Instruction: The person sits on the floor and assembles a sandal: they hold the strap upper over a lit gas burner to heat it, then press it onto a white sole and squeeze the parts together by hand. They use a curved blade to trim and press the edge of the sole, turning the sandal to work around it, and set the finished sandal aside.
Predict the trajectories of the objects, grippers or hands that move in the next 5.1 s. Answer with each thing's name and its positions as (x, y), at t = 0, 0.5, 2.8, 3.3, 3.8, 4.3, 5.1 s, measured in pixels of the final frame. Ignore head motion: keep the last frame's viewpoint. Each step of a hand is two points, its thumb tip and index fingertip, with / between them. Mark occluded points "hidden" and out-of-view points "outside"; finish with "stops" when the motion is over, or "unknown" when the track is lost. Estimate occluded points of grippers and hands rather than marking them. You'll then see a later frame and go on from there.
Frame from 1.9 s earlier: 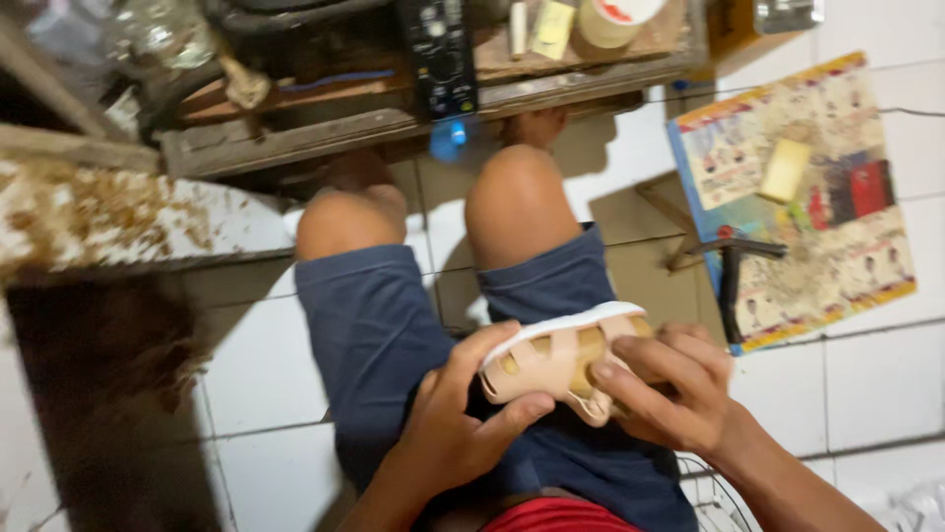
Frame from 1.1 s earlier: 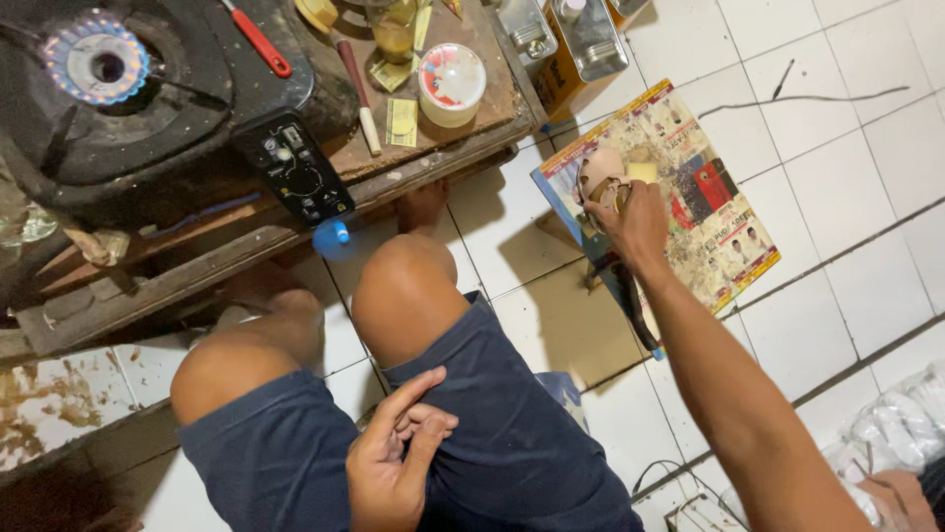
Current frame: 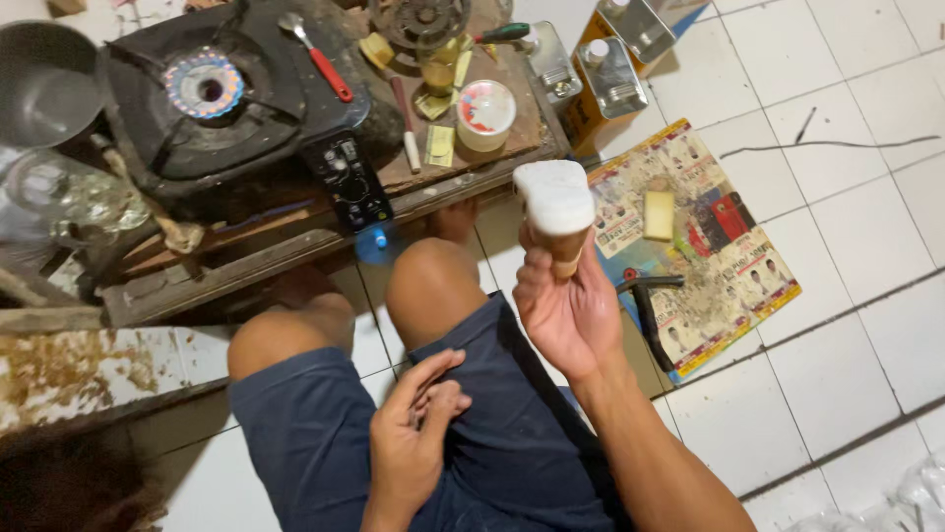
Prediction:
pink sandal with white sole: (555, 214) (405, 370) hidden hidden hidden hidden hidden
pink sandal upper on a shoe last: hidden hidden hidden outside (383, 260) (385, 253) (397, 256)
left hand: (456, 388)/(445, 348) (401, 411)/(379, 321) unknown
right hand: (589, 229)/(535, 228) (521, 375)/(511, 296) (343, 368)/(336, 350) (283, 479)/(219, 394) (388, 230)/(366, 229) (392, 200)/(378, 229) (404, 207)/(376, 230)

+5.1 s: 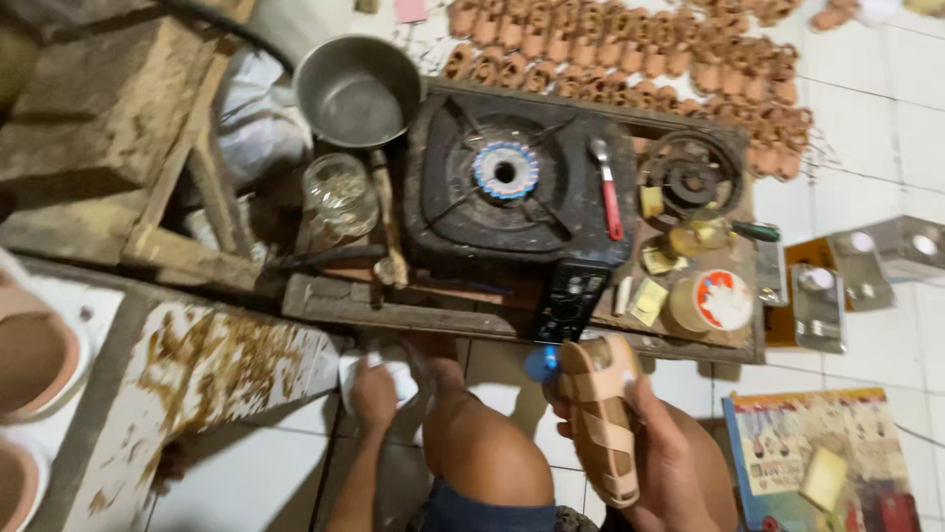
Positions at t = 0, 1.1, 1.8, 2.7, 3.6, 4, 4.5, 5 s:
pink sandal upper on a shoe last: (602, 417) (605, 396) (606, 396) (652, 395) (484, 89) (527, 160) (485, 111) (634, 288)
white sandal sole: (384, 369) (497, 126) (508, 127) (491, 136) (418, 181) (414, 184) (397, 184) (469, 239)
left hand: (388, 343)/(371, 330) (514, 139)/(470, 43) (522, 154)/(508, 70) (493, 167)/(455, 102) (408, 158)/(401, 135) (392, 159)/(392, 146) (362, 156)/(366, 144) (416, 199)/(455, 174)
right hand: (644, 382)/(583, 371) (651, 363)/(592, 344) (655, 359)/(592, 340) (700, 367)/(638, 348) (473, 86)/(500, 53) (512, 157)/(531, 135) (478, 109)/(500, 105) (694, 256)/(613, 246)

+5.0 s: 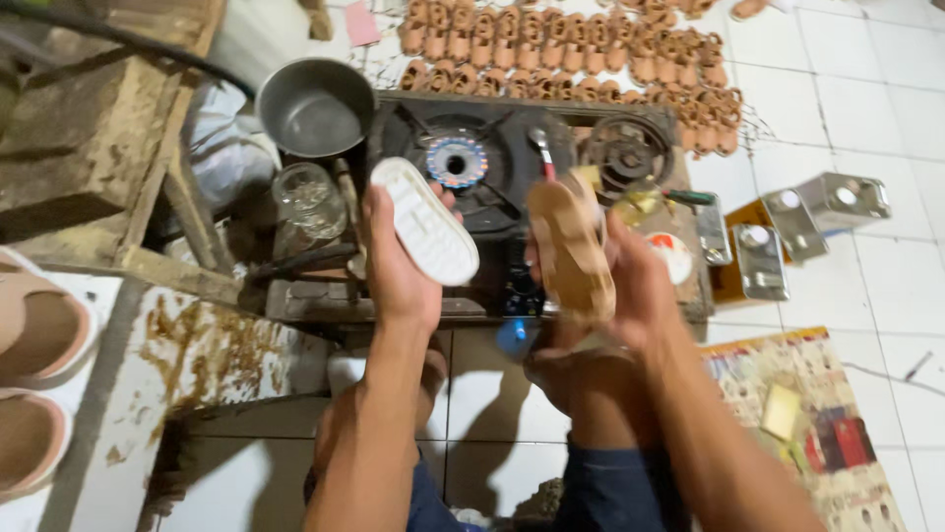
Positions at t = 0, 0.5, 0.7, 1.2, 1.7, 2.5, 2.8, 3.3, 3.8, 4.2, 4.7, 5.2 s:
pink sandal upper on a shoe last: (573, 248) (627, 451) (576, 486) (575, 502) outside outside outside outside outside outside outside outside
white sandal sole: (424, 222) (524, 444) (529, 464) (538, 468) (543, 505) outside outside outside outside outside outside outside
left hand: (371, 189)/(406, 167) (466, 413)/(501, 355) (499, 479)/(519, 404) (506, 481)/(527, 417) outside/(523, 457) outside outside outside outside outside outside outside
right hand: (616, 212)/(552, 215) (626, 469)/(620, 388) outside/(611, 446) outside/(604, 460) outside/(607, 525) outside outside outside outside outside outside outside

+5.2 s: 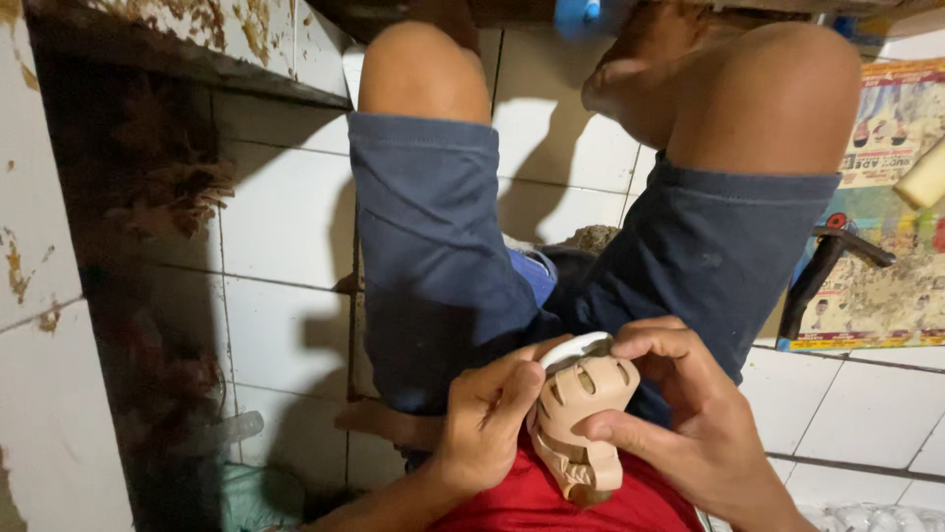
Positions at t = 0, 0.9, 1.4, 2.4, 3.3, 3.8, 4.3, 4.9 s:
pink sandal upper on a shoe last: (582, 421) (577, 423) (519, 328) (577, 284) (643, 84) (605, 251) (567, 323) (598, 317)
white sandal sole: (573, 355) (574, 378) (565, 288) (632, 252) (623, 125) (642, 266) (608, 285) (642, 280)
left hand: (534, 368)/(569, 344) (569, 447)/(576, 376) (493, 292)/(515, 258) (584, 259)/(571, 126) (684, 145)/(676, 31) (662, 351)/(588, 180) (545, 315)/(578, 217) (642, 341)/(632, 234)
right hand: (594, 427)/(614, 353) (578, 435)/(623, 327) (622, 373)/(634, 275) (583, 385)/(582, 279) (698, 160)/(734, 83) (611, 321)/(572, 261) (635, 308)/(636, 235) (683, 346)/(694, 283)

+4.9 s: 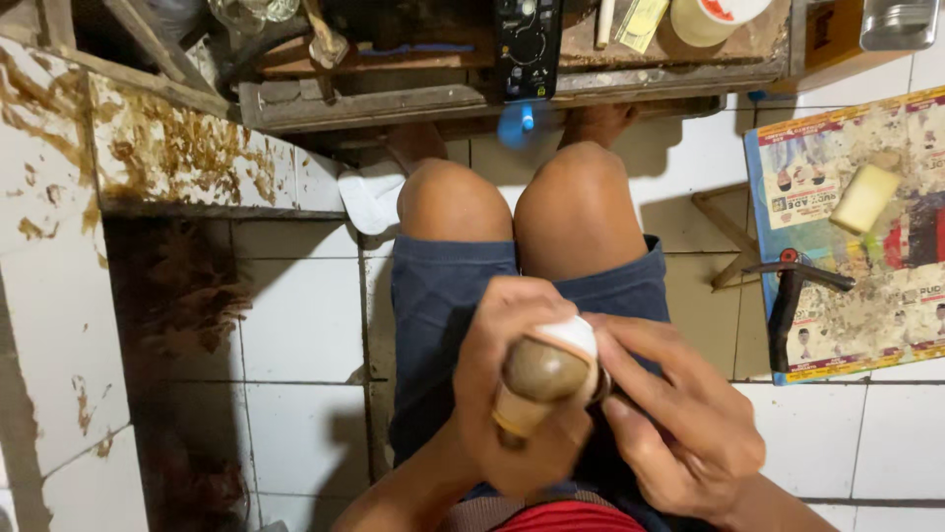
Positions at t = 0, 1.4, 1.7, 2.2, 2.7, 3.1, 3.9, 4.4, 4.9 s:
pink sandal upper on a shoe last: (543, 381) (549, 338) (549, 329) (549, 332) (543, 329) (546, 333) (582, 374) (567, 380) (561, 361)
white sandal sole: (573, 346) (586, 325) (585, 316) (588, 326) (584, 316) (575, 302) (590, 344) (614, 369) (610, 349)
dark metal hammer-shaped tool with curved blade end: (786, 300) (726, 310) (729, 343) (734, 373) (748, 420) (761, 418) (748, 315) (740, 313) (757, 391)
left hand: (579, 398)/(547, 315) (539, 329)/(567, 273) (527, 317)/(564, 263) (521, 309)/(553, 258) (496, 286)/(534, 245) (464, 302)/(505, 258) (610, 410)/(589, 351) (572, 357)/(583, 339) (553, 317)/(581, 326)
right hand: (626, 396)/(615, 342) (645, 329)/(612, 301) (637, 351)/(608, 320) (658, 402)/(623, 373) (679, 420)/(633, 390) (705, 409)/(667, 361) (668, 367)/(631, 344) (672, 359)/(633, 337) (664, 399)/(638, 370)

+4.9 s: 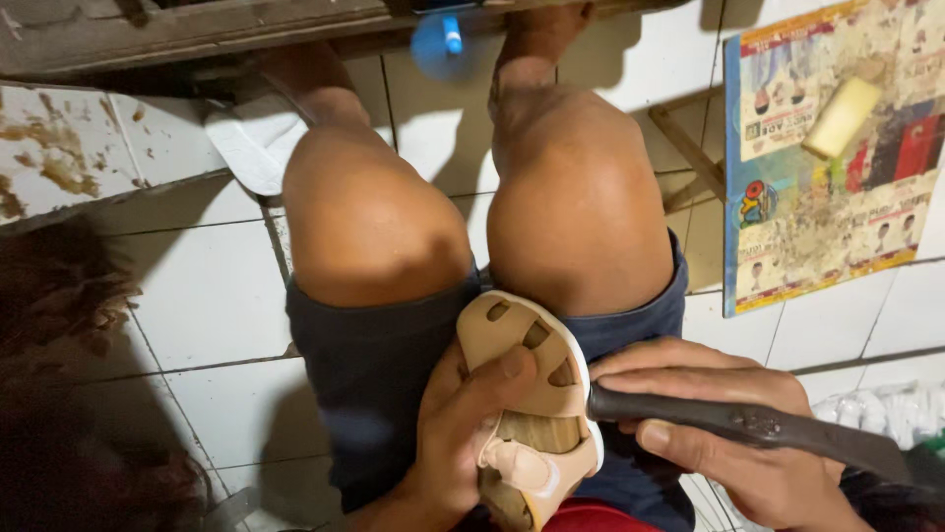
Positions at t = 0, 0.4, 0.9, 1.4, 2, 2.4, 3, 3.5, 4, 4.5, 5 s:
pink sandal upper on a shoe last: (526, 411) (526, 410) (512, 387) (507, 387) (515, 398) (513, 401) (532, 390) (525, 410) (529, 398) (540, 400) (549, 393)
white sandal sole: (585, 392) (583, 388) (570, 360) (563, 351) (572, 364) (571, 361) (566, 339) (577, 351) (570, 340) (570, 351) (566, 350)
dark metal hammer-shaped tool with curved blade end: (753, 424) (749, 430) (726, 470) (731, 431) (753, 402) (755, 389) (767, 331) (765, 323) (771, 339) (766, 326) (772, 300)
left hand: (512, 358)/(546, 351) (504, 350)/(543, 350) (485, 333)/(527, 324) (503, 357)/(531, 342) (514, 361)/(538, 335) (528, 378)/(543, 343) (571, 410)/(553, 358) (550, 392)/(548, 343) (568, 402)/(552, 353) (581, 423)/(557, 372) (588, 422)/(560, 373)
right hand: (647, 438)/(614, 395) (654, 447)/(610, 409) (632, 446)/(601, 397) (619, 430)/(586, 391) (634, 407)/(599, 372) (649, 389)/(621, 351) (670, 379)/(619, 336) (662, 394)/(611, 349) (660, 371)/(615, 331) (668, 372)/(615, 340) (670, 376)/(614, 354)

